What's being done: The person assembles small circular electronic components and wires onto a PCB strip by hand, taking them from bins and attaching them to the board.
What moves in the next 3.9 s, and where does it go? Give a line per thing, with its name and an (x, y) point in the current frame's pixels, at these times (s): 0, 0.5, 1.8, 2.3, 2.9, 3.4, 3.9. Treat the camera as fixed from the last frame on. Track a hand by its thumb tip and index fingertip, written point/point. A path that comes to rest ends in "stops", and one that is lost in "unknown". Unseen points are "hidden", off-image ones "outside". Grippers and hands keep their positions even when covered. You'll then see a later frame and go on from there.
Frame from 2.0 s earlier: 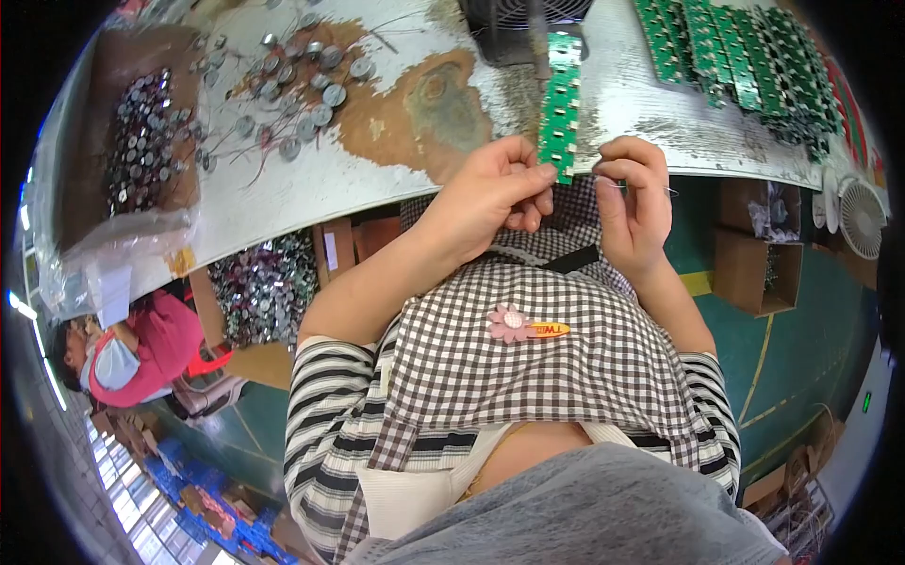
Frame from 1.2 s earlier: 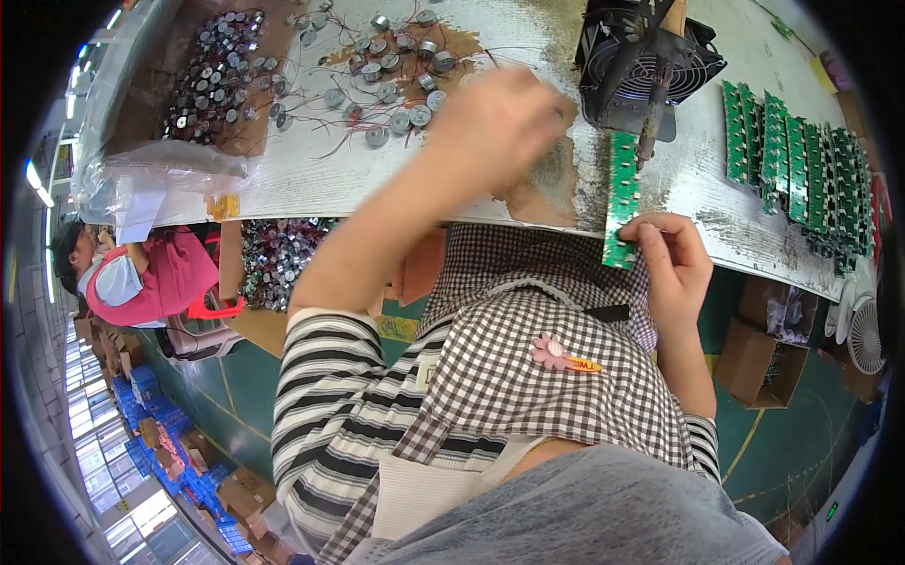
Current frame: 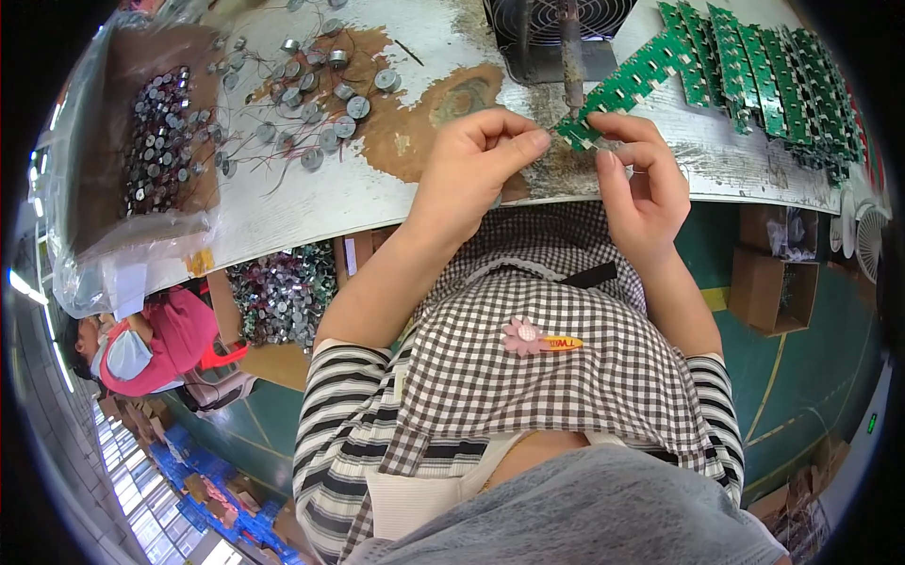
green PCB strip: (622, 89) (623, 76) (622, 73) (628, 121) (614, 118) stops
thin solder wire: (601, 147) (597, 136) (599, 135) (627, 148) (612, 140) stops
round metal component with wires: (493, 199) hidden hidden hidden (496, 94) stops
left hand: (544, 136)/(544, 134) (560, 126)/(558, 129) (567, 132)/(557, 130) (567, 164)/(561, 154) (268, 3)/outside (235, 62)/(229, 58) (299, 43)/(307, 32)
right hand: (598, 151)/(613, 156) (600, 143)/(615, 148) (602, 142)/(616, 144) (640, 154)/(637, 156) (622, 145)/(625, 149) (617, 146)/(620, 151) (615, 149)/(618, 153)

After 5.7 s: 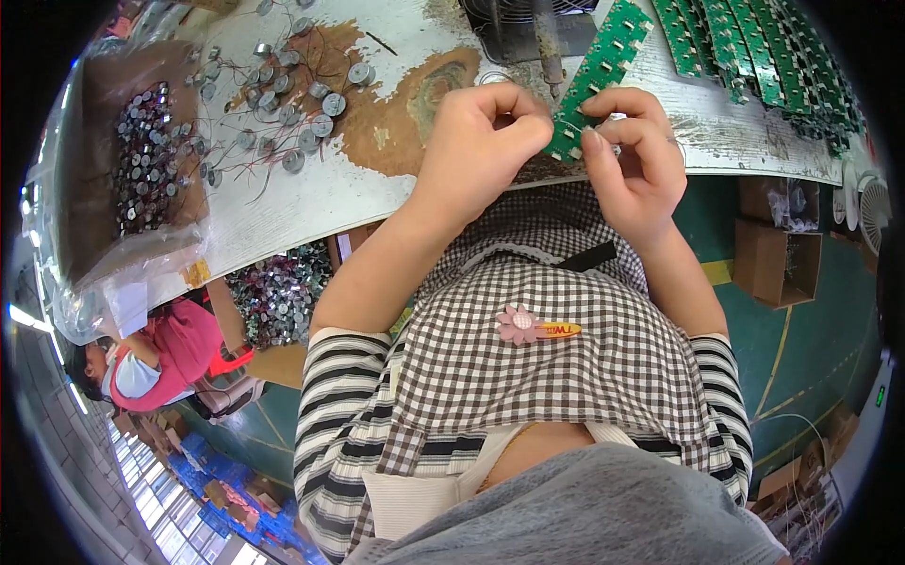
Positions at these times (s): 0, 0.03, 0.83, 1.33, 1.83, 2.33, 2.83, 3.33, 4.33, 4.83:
green PCB strip: (600, 75) (600, 75) (605, 86) (585, 109) (580, 106) (575, 101) (582, 93) (588, 87) (577, 102) (586, 126)
thin solder wire: (577, 127) (577, 127) (593, 115) (602, 109) (596, 106) (578, 123) (578, 121) (577, 119) hidden hidden
round metal component with wires: hidden hidden hidden hidden (268, 101) (476, 199) hidden hidden hidden hidden
left hand: (549, 123)/(543, 134) (549, 122)/(544, 133) (562, 131)/(551, 133) (315, 103)/(306, 96) (266, 72)/(235, 56) (520, 132)/(523, 140) (539, 125)/(544, 132) (540, 121)/(547, 124) (542, 124)/(544, 124) (509, 117)/(506, 94)
right hand: (583, 135)/(599, 135) (584, 134)/(599, 135) (595, 133)/(603, 132) (613, 115)/(609, 114) (605, 113)/(604, 114) (588, 129)/(594, 127) (586, 128)/(596, 129) (584, 122)/(597, 124) (582, 127)/(593, 131) (619, 120)/(617, 116)

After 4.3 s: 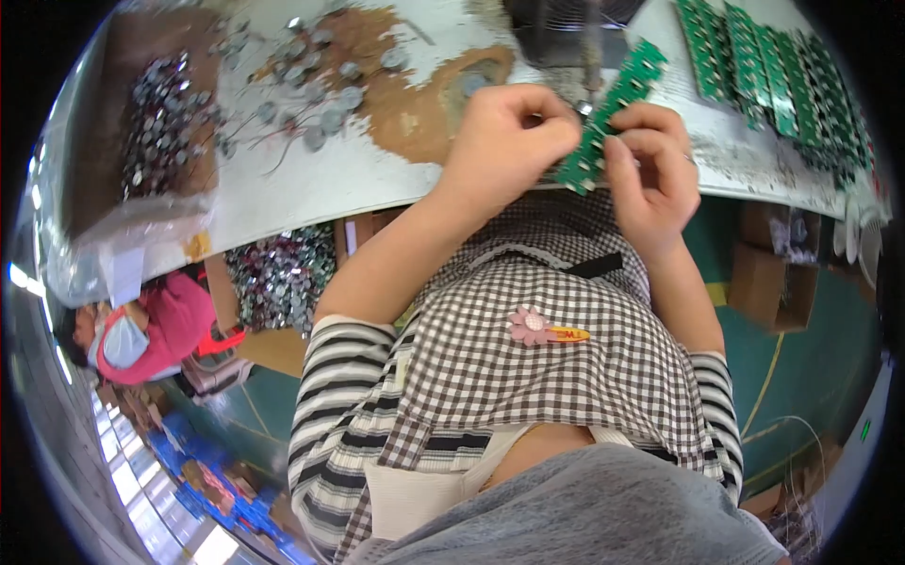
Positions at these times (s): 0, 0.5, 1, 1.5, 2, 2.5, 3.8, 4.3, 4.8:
green PCB strip: (611, 114) (616, 139) (607, 136) (604, 135) (604, 136) (601, 128) (604, 129) (606, 121) (602, 149)
thin solder wire: hidden hidden (629, 128) (627, 125) (617, 128) (605, 132) (612, 147) (606, 123) (618, 120)
round metal component with wires: (332, 121) (332, 121) (332, 121) (332, 121) (409, 152) (502, 197) hidden hidden hidden
left hand: (575, 131)/(576, 131) (547, 119)/(546, 97) (269, 147)/(262, 140) (278, 125)/(274, 134) (352, 48)/(360, 20) (556, 117)/(553, 117) (584, 130)/(575, 129) (582, 117)/(571, 117) (461, 74)/(424, 59)
right hand: (613, 139)/(623, 143) (647, 137)/(646, 132) (639, 131)/(637, 132) (636, 128)/(635, 132) (634, 134)/(637, 135) (614, 141)/(624, 139) (615, 149)/(628, 148) (610, 134)/(623, 135) (648, 130)/(646, 130)

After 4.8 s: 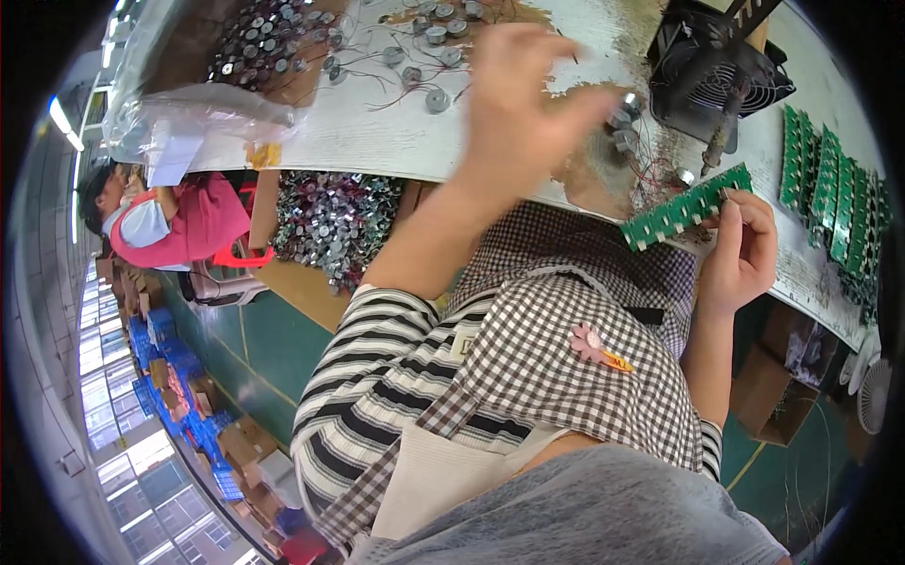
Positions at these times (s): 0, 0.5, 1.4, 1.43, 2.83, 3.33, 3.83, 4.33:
round metal component with wires: (437, 100) (469, 99) hidden hidden hidden hidden (640, 120) (640, 120)
left hand: (600, 94)/(573, 67) (463, 89)/(470, 82) (670, 180)/(663, 173) (670, 181)/(664, 173) (681, 176)/(676, 170) (687, 194)/(682, 188) (555, 83)/(532, 80) (568, 74)/(543, 47)
right hand: (730, 204)/(729, 204) (722, 196)/(725, 198) (703, 206)/(710, 207) (703, 207)/(711, 209) (707, 192)/(716, 194) (711, 206)/(724, 205) (722, 194)/(724, 199) (720, 192)/(724, 199)

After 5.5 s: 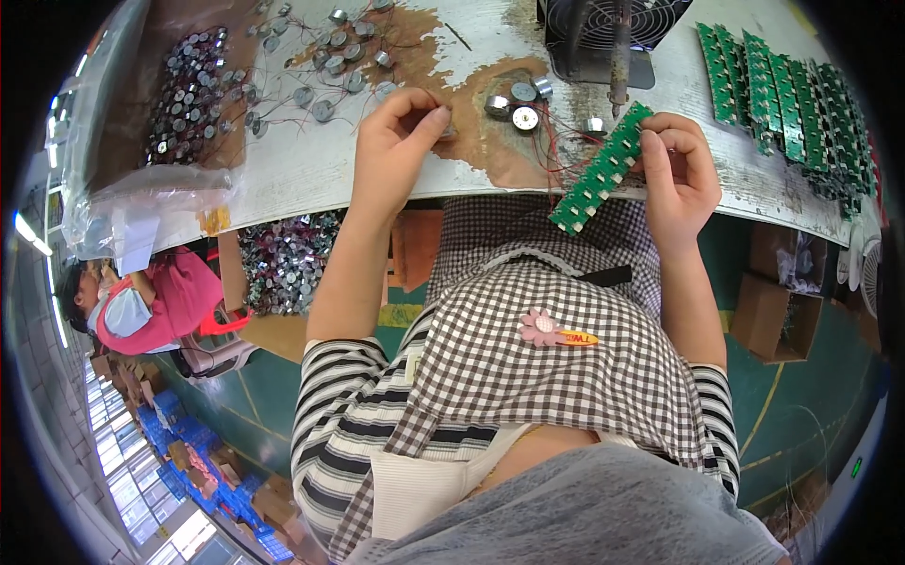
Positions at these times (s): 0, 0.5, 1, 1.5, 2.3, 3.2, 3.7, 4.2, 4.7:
thin solder wire: (641, 129) (618, 136) (620, 143) (625, 141) (627, 141) (628, 144) (625, 127) (623, 143) (623, 137)
round metal component with wires: (445, 130) (481, 157) (569, 157) (569, 155) (569, 152) hidden hidden hidden hidden
left hand: (445, 114)/(442, 108) (494, 118)/(498, 112) (579, 125)/(569, 128) (573, 123)/(574, 122) (559, 105)/(569, 93) (589, 139)/(580, 128) (598, 127)/(593, 125) (598, 127)/(587, 131) (599, 124)/(585, 126)
right hand: (647, 138)/(652, 139) (625, 147)/(630, 142) (626, 154)/(633, 152) (631, 151)/(636, 148) (632, 150)/(639, 150) (633, 154)/(640, 151) (632, 136)/(638, 133) (630, 151)/(637, 148) (626, 148)/(634, 144)

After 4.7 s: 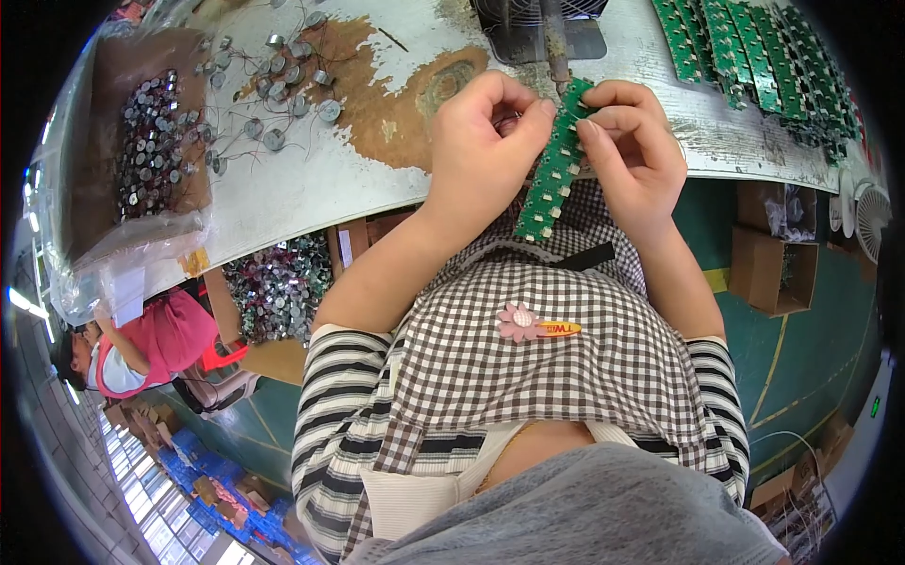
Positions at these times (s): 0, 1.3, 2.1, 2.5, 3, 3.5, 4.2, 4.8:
green PCB strip: (556, 160) (558, 165) (550, 167) (537, 172) (549, 168) (544, 175) stops
thin solder wire: (577, 119) (590, 115) (594, 125) (566, 134) (577, 121) stops
round metal component with wires: (328, 110) hidden (364, 126) hidden hidden hidden hidden hidden
left hand: (549, 108)/(535, 113) (353, 104)/(336, 106) (399, 106)/(401, 106) (516, 127)/(512, 134) (546, 127)/(543, 127) (544, 135)/(539, 136) (541, 110)/(535, 120) (542, 117)/(534, 115)
right hand: (582, 129)/(590, 124) (596, 121)/(601, 120) (603, 126)/(608, 126) (572, 141)/(582, 138) (585, 133)/(591, 125) (580, 141)/(588, 136) stops

